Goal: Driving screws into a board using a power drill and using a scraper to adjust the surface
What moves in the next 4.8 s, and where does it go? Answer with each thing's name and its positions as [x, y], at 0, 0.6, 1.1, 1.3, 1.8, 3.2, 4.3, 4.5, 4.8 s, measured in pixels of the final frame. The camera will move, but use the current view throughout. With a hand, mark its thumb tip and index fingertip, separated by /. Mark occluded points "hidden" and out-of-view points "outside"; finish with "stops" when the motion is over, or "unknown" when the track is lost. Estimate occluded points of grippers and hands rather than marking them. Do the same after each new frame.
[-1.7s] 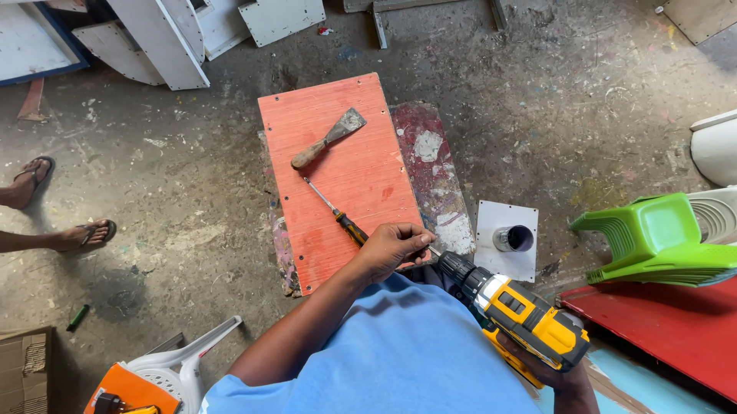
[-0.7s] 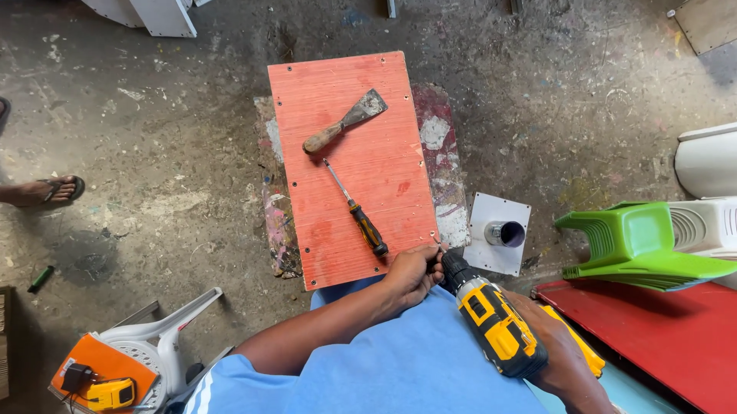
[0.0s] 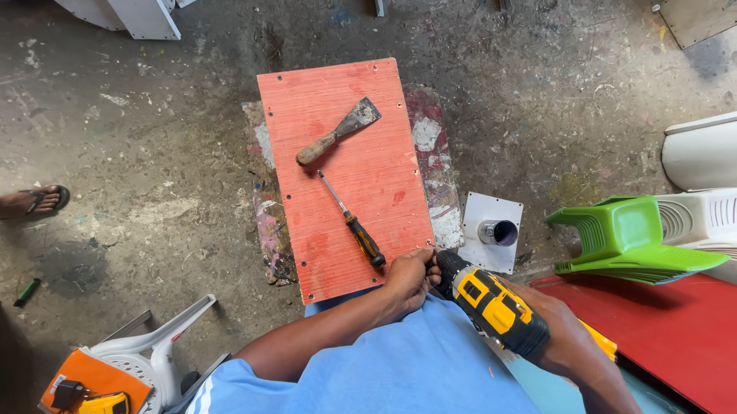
yellow and black cordless drill: [495, 307] [501, 270] [501, 267] [502, 265] [497, 250] [492, 252] [494, 258] [493, 249] [496, 256]
left hand: [430, 252]/[438, 253] [393, 232]/[397, 236] [382, 231]/[387, 220] stops
right hand: [491, 327]/[487, 282] [521, 305]/[490, 260] [489, 300]/[475, 243] [492, 302]/[480, 246] [498, 286]/[480, 244] [497, 293]/[469, 245] [508, 299]/[472, 246] [506, 293]/[469, 239] [506, 290]/[470, 238]

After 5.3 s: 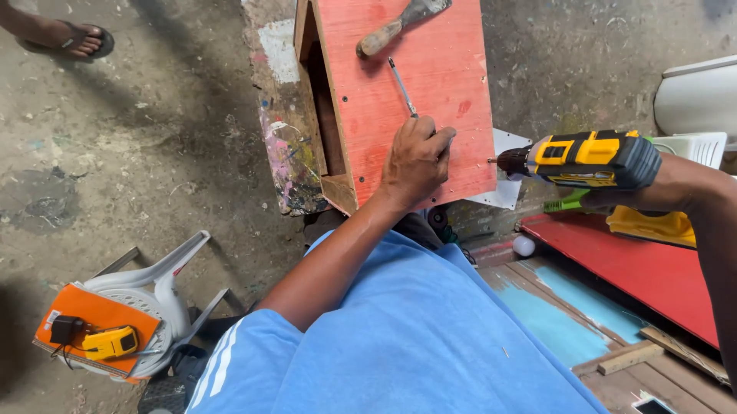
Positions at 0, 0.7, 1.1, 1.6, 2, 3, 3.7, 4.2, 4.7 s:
yellow and black cordless drill: [587, 161] [581, 162] [576, 161] [685, 199] [635, 243] [550, 219] [531, 183] [571, 145] [568, 133]
small metal screw: hidden hidden hidden hidden hidden [509, 116] [482, 93] [477, 85] [476, 85]
left hand: [443, 144]/[448, 138] [444, 142]/[447, 140] [443, 142]/[450, 137] [482, 153]/[485, 125] [484, 144]/[481, 120] [506, 102]/[509, 108] [480, 96]/[491, 90] [478, 97]/[486, 86] [476, 96]/[481, 86]
right hand: [586, 207]/[566, 182] [582, 207]/[556, 173] [570, 206]/[537, 160] [636, 227]/[669, 172] [598, 255]/[645, 209] [534, 264]/[551, 240] [532, 197]/[547, 143] [569, 162]/[568, 104] [571, 149]/[566, 89]

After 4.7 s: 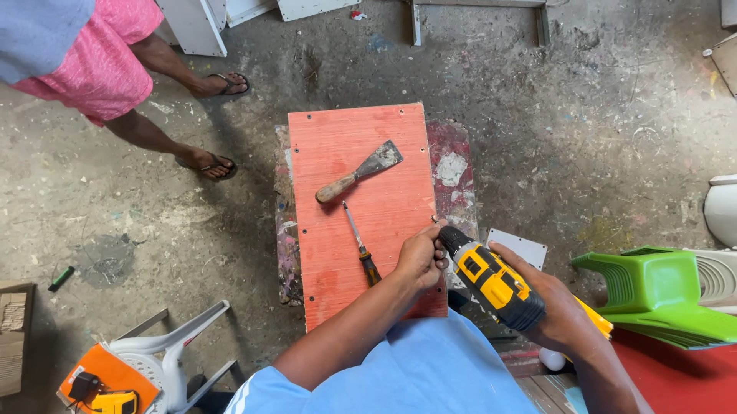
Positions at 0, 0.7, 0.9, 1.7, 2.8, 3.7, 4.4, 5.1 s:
yellow and black cordless drill: [495, 284] [487, 216] [498, 214] [497, 214] [493, 210] [596, 214] [575, 343] [531, 308]
small metal screw: hidden hidden hidden hidden hidden hidden [419, 190] [442, 245]
left hand: [438, 228]/[445, 218] [362, 166]/[337, 148] [370, 171]/[339, 151] [372, 172]/[339, 149] [372, 171]/[339, 149] [340, 156]/[326, 141] [417, 198]/[419, 196] [436, 243]/[440, 234]
right hand: [498, 300]/[494, 244] [511, 257]/[504, 242] [505, 252]/[498, 243] [513, 252]/[475, 225] [515, 250]/[505, 239] [571, 264]/[582, 171] [542, 357]/[549, 347] [509, 402]/[518, 364]

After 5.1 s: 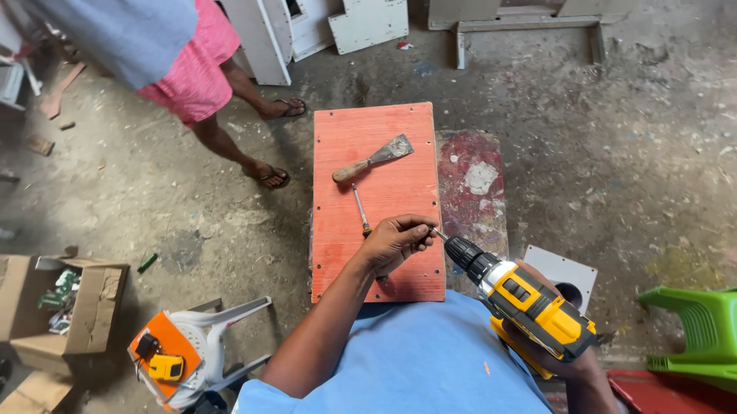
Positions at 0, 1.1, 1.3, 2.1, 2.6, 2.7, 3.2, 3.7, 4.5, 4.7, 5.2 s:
yellow and black cordless drill: [533, 308] [512, 188] [471, 127] [447, 111] [457, 105] [457, 105] [456, 112] [455, 107] [454, 107] [455, 105] [447, 106]
small metal screw: [433, 230] [428, 156] [417, 134] [423, 138] hidden hidden hidden hidden hidden hidden hidden
left hand: [426, 227]/[432, 220] [429, 162]/[435, 161] [432, 149]/[440, 147] [429, 147]/[435, 149] [451, 76]/[455, 81] [450, 77]/[452, 83] [448, 82]/[451, 86] [448, 81]/[450, 86] [446, 79]/[449, 84] [446, 78]/[448, 82] [397, 52]/[426, 54]
right hand: [503, 404]/[515, 364] [496, 231]/[497, 218] [451, 160]/[462, 161] [439, 148]/[445, 145] [455, 148]/[460, 141] [454, 148]/[458, 141] [459, 152]/[458, 147] [458, 149]/[461, 144] [460, 148]/[461, 143] [462, 147]/[461, 142] [447, 136]/[446, 125]

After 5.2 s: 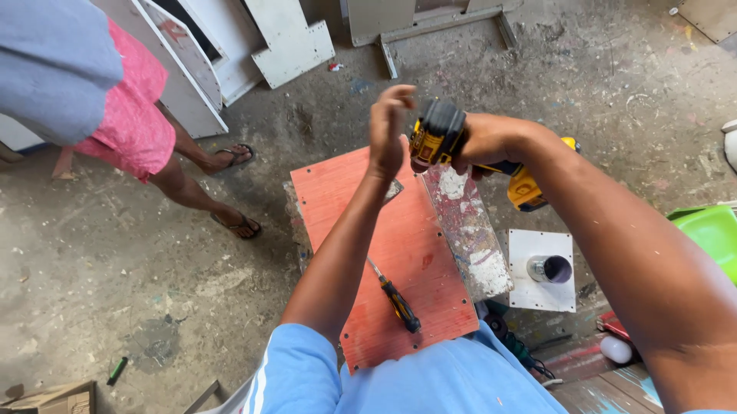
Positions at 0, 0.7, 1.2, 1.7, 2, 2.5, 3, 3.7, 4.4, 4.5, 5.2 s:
yellow and black cordless drill: [443, 138] [611, 255] [539, 293] [528, 290] [522, 272] [500, 223] [483, 160] [424, 101] [410, 105] [404, 104] [408, 97]
small metal screw: hidden hidden hidden [418, 230] [413, 225] [395, 194] [390, 161] hidden hidden hidden hidden
left hand: [390, 100]/[411, 92] [357, 149]/[359, 139] [398, 218]/[395, 209] [409, 229]/[418, 225] [406, 224]/[415, 223] [389, 197]/[394, 190] [388, 168]/[396, 161] [398, 145]/[401, 141] [381, 68]/[399, 70] [389, 73]/[399, 79] [388, 68]/[398, 78]
right hand: [455, 167]/[445, 154] [576, 276]/[574, 277] [505, 321]/[507, 312] [498, 317]/[499, 310] [498, 303]/[498, 290] [476, 261]/[481, 269] [468, 200]/[475, 205] [434, 144]/[434, 132] [428, 136]/[426, 137] [424, 136]/[420, 134] [432, 132]/[430, 127]

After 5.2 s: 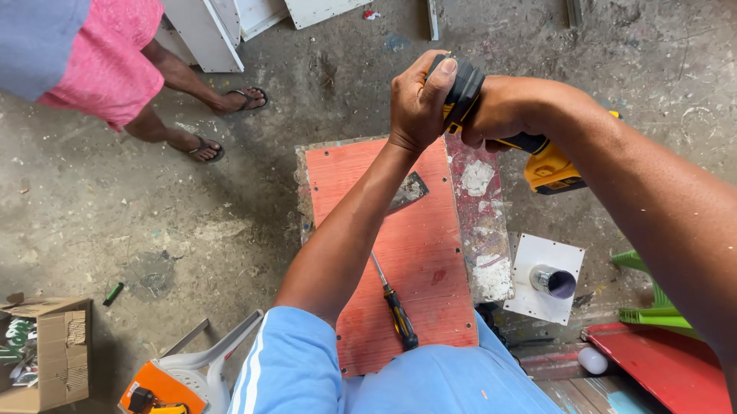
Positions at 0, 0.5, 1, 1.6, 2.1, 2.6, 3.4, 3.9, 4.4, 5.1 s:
yellow and black cordless drill: [461, 99] [460, 97] [457, 99] [460, 102] [559, 237] [503, 303] [480, 245] [510, 233] [585, 318] [584, 252]
wooden-handled metal scraper: [403, 197] [403, 197] [403, 197] [403, 197] [403, 197] [403, 197] [384, 222] [291, 226] [364, 314] [369, 323]
left hand: [446, 63]/[454, 74] [443, 61]/[451, 69] [440, 64]/[448, 70] [404, 60]/[438, 57] [414, 129]/[399, 133] [521, 273]/[504, 269] [387, 239]/[367, 211] [321, 237]/[314, 231] [373, 327]/[356, 299] [329, 400]/outside
right hand: [478, 143]/[477, 138] [477, 139]/[478, 137] [472, 142]/[468, 139] [488, 147]/[474, 135] [536, 250]/[539, 250] [498, 315]/[501, 307] [462, 255]/[475, 232] [504, 256]/[532, 214] [591, 305]/[590, 260] [630, 275]/[578, 246]

